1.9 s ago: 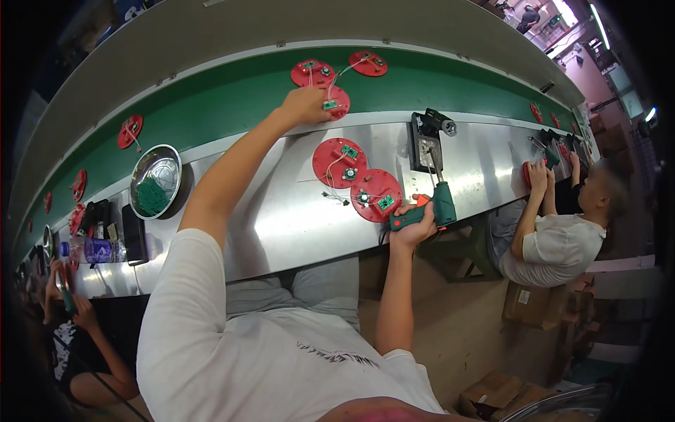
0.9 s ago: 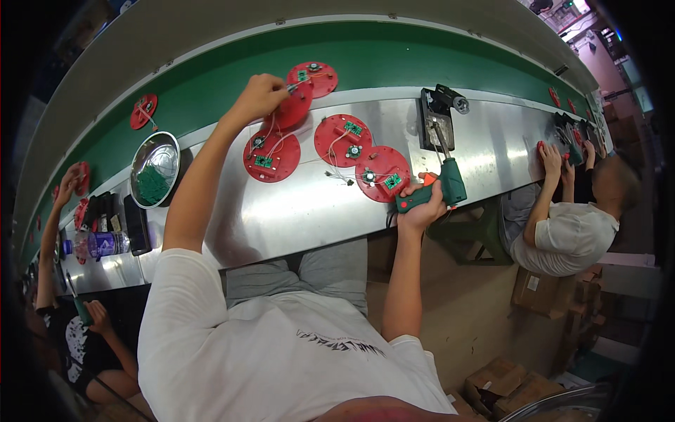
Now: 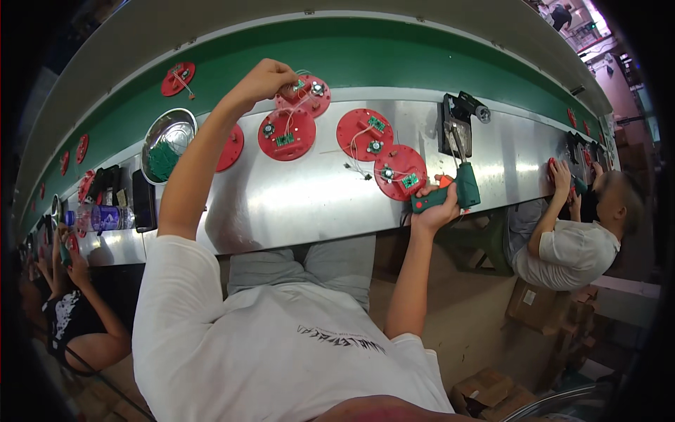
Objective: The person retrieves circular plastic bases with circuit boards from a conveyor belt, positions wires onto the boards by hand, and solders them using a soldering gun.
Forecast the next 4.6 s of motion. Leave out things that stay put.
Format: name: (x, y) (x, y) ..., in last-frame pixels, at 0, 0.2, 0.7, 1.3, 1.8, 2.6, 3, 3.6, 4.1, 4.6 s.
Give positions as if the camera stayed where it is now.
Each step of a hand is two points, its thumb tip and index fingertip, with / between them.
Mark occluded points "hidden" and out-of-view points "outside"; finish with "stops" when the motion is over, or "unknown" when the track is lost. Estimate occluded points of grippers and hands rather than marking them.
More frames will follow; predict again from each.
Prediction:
green soldering gun: (465, 185) (466, 187) (465, 183) (468, 185) (471, 188) (475, 170) (475, 168) (470, 169) (473, 173) (477, 181)
red round base with circuit board: (227, 146) (227, 146) (227, 146) (227, 146) (227, 146) (227, 146) (219, 146) (251, 185) (251, 199) (232, 193)
red round base with circuit board: (305, 96) (304, 98) (299, 96) (369, 63) stops
red round base with circuit board: (178, 78) (178, 78) (178, 78) (178, 78) (247, 47) (324, 125) stops
left hand: (290, 71)/(289, 82) (287, 62)/(289, 71) (304, 32)/(300, 41) (258, 38)/(240, 39) (246, 37)/(244, 40) (220, 222)/(235, 207) (203, 182)/(210, 177) (236, 190)/(242, 181) (250, 196)/(248, 176) (159, 149)/(163, 141)
right hand: (456, 185)/(442, 178) (456, 186)/(442, 178) (455, 182)/(440, 175) (459, 185)/(445, 176) (462, 186)/(446, 179) (463, 167)/(449, 164) (465, 166)/(451, 161) (460, 165)/(445, 161) (465, 172)/(446, 164) (469, 182)/(450, 172)

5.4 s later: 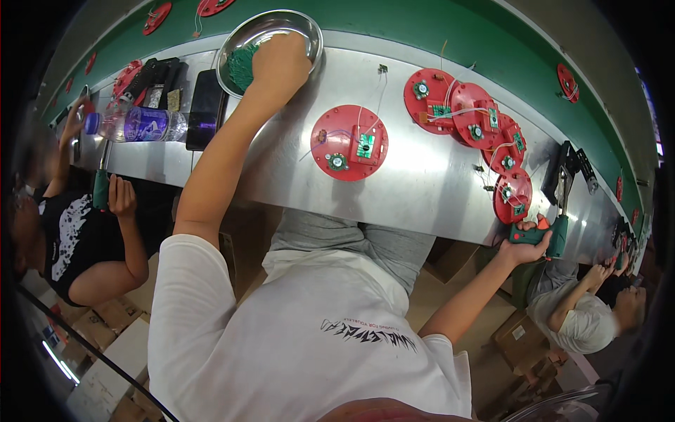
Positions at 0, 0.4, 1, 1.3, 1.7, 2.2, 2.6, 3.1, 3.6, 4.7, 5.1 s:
green soldering gun: (557, 235) (557, 233) (436, 223) (435, 218) (439, 216) (438, 221) (436, 221) (441, 215) (476, 218) (509, 209) (508, 205)
red round base with circuit board: (349, 142) (349, 142) (349, 142) (349, 142) (349, 142) (349, 142) (349, 142) (349, 142) (347, 152) (576, 88) (576, 88)
red round base with circuit board: (216, 4) hidden hidden hidden hidden hidden hidden hidden hidden outside outside
left hand: (300, 53)/(294, 56) (286, 52)/(283, 47) (344, 146)/(345, 141) (346, 145)/(345, 140) (345, 148)/(345, 143) (345, 146)/(347, 140) (344, 150)/(351, 141) (346, 151)/(351, 143) (347, 152)/(353, 142) outside outside
right hand: (550, 233)/(541, 214) (551, 230)/(541, 211) (414, 233)/(421, 218) (416, 230)/(415, 212) (414, 230)/(418, 203) (414, 232)/(419, 211) (413, 231)/(418, 211) (416, 231)/(417, 211) (454, 228)/(463, 196) (498, 209)/(493, 195) (496, 204)/(490, 192)

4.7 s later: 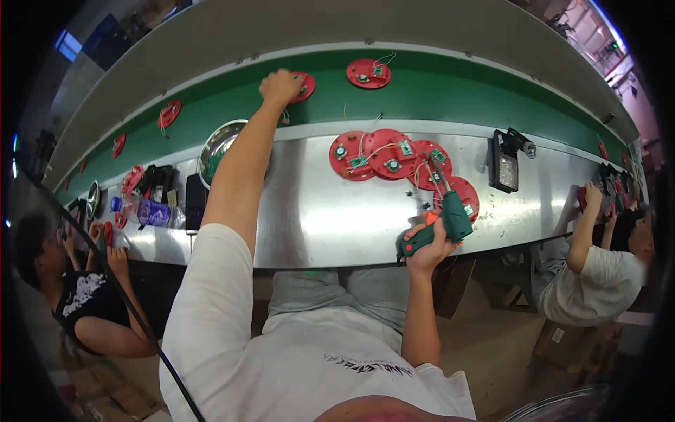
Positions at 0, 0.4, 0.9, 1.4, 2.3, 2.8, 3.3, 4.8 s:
green soldering gun: (454, 214) (450, 211) (455, 210) (455, 210) (453, 207) (452, 210) (453, 208) (390, 240)
red round base with circuit board: (299, 88) (296, 87) (306, 207) stops
short green wire: hidden hidden hidden hidden hidden hidden (217, 143) (305, 209)
left hand: (300, 77)/(285, 74) (283, 80)/(280, 85) (292, 182)/(290, 170) (232, 153)/(232, 152) (230, 155)/(222, 153) (222, 147)/(222, 145) (211, 142)/(213, 138) (299, 211)/(297, 208)
right hand: (442, 219)/(434, 210) (438, 215)/(430, 208) (445, 216)/(432, 210) (446, 215)/(433, 210) (443, 214)/(431, 209) (441, 215)/(431, 210) (441, 214)/(432, 207) (375, 259)/(374, 240)

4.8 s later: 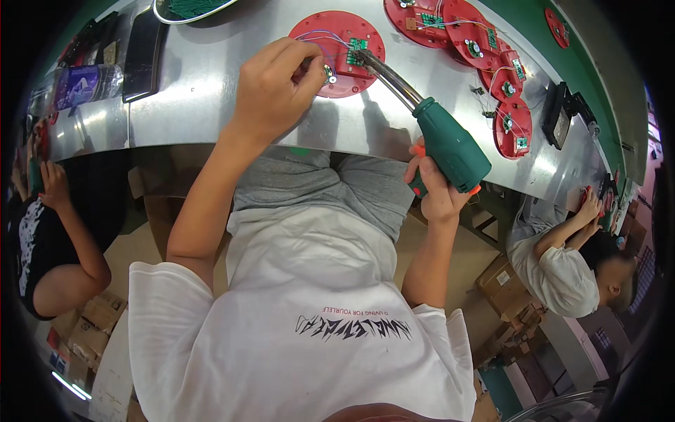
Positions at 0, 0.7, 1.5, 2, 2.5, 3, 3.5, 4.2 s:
green soldering gun: (449, 142) (478, 144) (448, 149) (447, 145) (453, 137) (453, 144) (460, 141) (502, 154)
short green wire: (330, 57) (329, 57) (343, 51) stops
left hand: (320, 59)/(317, 54) (321, 59)/(320, 53) (330, 58)/(336, 49) (335, 61)/(338, 53) (337, 56)/(343, 47) (333, 58)/(340, 49) stops
right hand: (421, 160)/(424, 133) (450, 159)/(455, 122) (422, 161)/(424, 142) (418, 161)/(419, 138) (427, 154)/(427, 136) (426, 159)/(428, 132) (432, 156)/(433, 131) (480, 160)/(486, 134)

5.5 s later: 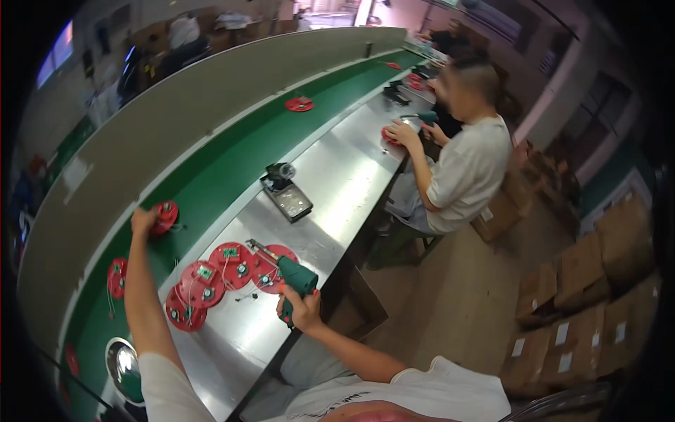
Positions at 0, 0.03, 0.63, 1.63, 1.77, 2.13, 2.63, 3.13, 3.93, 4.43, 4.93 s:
green soldering gun: (295, 274) (289, 275) (294, 261) (314, 251) (299, 250) (303, 246) (307, 241) (286, 249) (309, 254) (316, 252) (307, 258)
red round base with circuit board: (163, 217) (154, 220) (195, 348) stops
left hand: (157, 209)/(149, 208) (153, 212)/(145, 210) (185, 350)/(174, 326) unknown
right hand: (287, 284)/(284, 286) (285, 285)/(281, 287) (286, 274)/(283, 286) (301, 261)/(298, 265) (290, 260)/(287, 254) (396, 134)/(382, 130) (283, 275)/(282, 266) (283, 261)/(284, 267) (304, 261)/(298, 268) (311, 264)/(302, 260) (303, 271)/(296, 265)

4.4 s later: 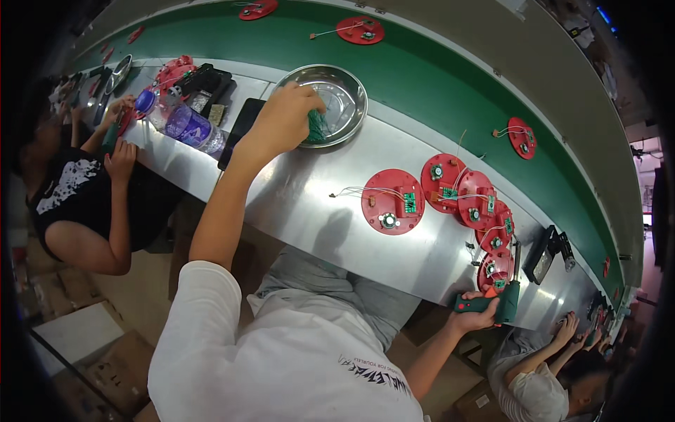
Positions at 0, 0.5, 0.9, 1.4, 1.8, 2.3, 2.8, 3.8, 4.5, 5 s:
green soldering gun: (507, 302) (504, 297) (502, 297) (496, 296) (457, 277) (460, 269) (460, 264) (463, 265) (462, 261) (489, 274)
short green wire: hidden hidden (317, 94) (330, 96) (398, 205) stops
left hand: (304, 110)/(316, 106) (307, 100)/(312, 93) (312, 94)/(314, 87) (326, 101)/(328, 93) (388, 210)/(390, 208) (391, 210)/(387, 211) (391, 210)/(386, 212) (389, 212)/(397, 203) stops
right hand: (498, 300)/(496, 286) (494, 296)/(493, 284) (491, 296)/(491, 282) (482, 295)/(491, 278) (439, 284)/(445, 263) (440, 277)/(442, 262) (442, 273)/(443, 258) (444, 274)/(449, 254) (445, 272)/(447, 254) (471, 280)/(479, 257)

